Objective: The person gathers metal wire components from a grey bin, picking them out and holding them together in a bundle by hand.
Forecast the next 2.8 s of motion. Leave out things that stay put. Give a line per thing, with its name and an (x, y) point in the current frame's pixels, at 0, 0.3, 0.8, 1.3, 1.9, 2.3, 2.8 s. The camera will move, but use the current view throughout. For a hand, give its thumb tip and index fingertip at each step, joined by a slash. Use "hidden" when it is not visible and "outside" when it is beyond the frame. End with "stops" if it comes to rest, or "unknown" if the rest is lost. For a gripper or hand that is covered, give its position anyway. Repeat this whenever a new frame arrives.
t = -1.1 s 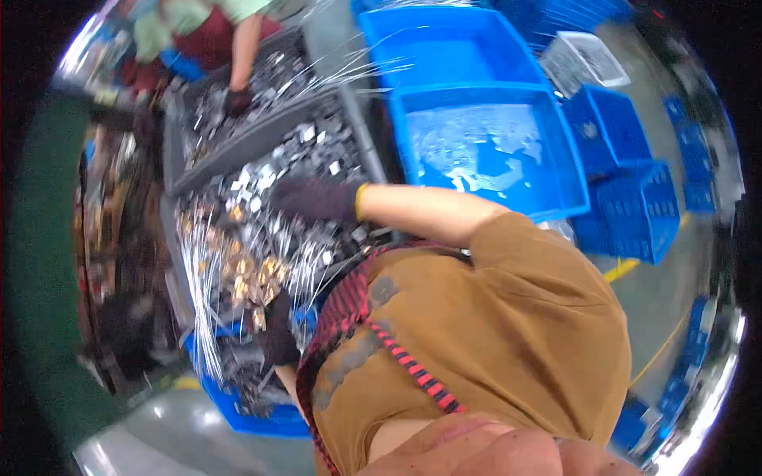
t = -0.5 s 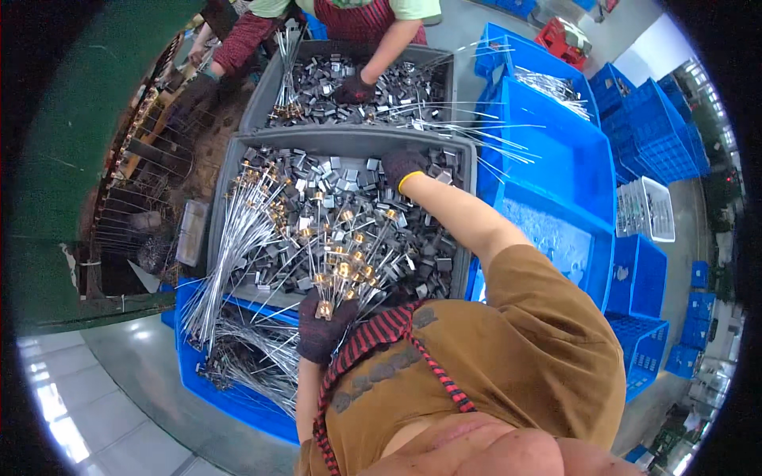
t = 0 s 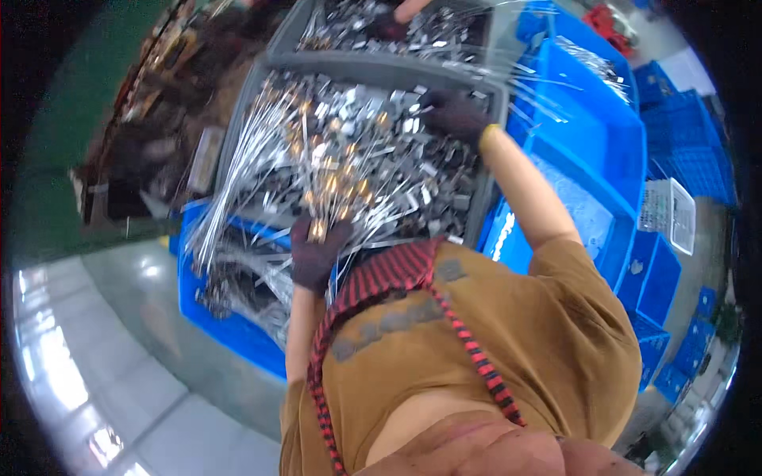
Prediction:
small silver metal clip: (425, 109) (423, 148) (426, 167) (430, 190) hidden hidden hidden
right hand: (428, 120)/(422, 116) (418, 164)/(414, 146) (378, 217)/(366, 199) (411, 213)/(404, 190) (417, 216)/(398, 192) (398, 218)/(381, 194) (417, 198)/(396, 186)

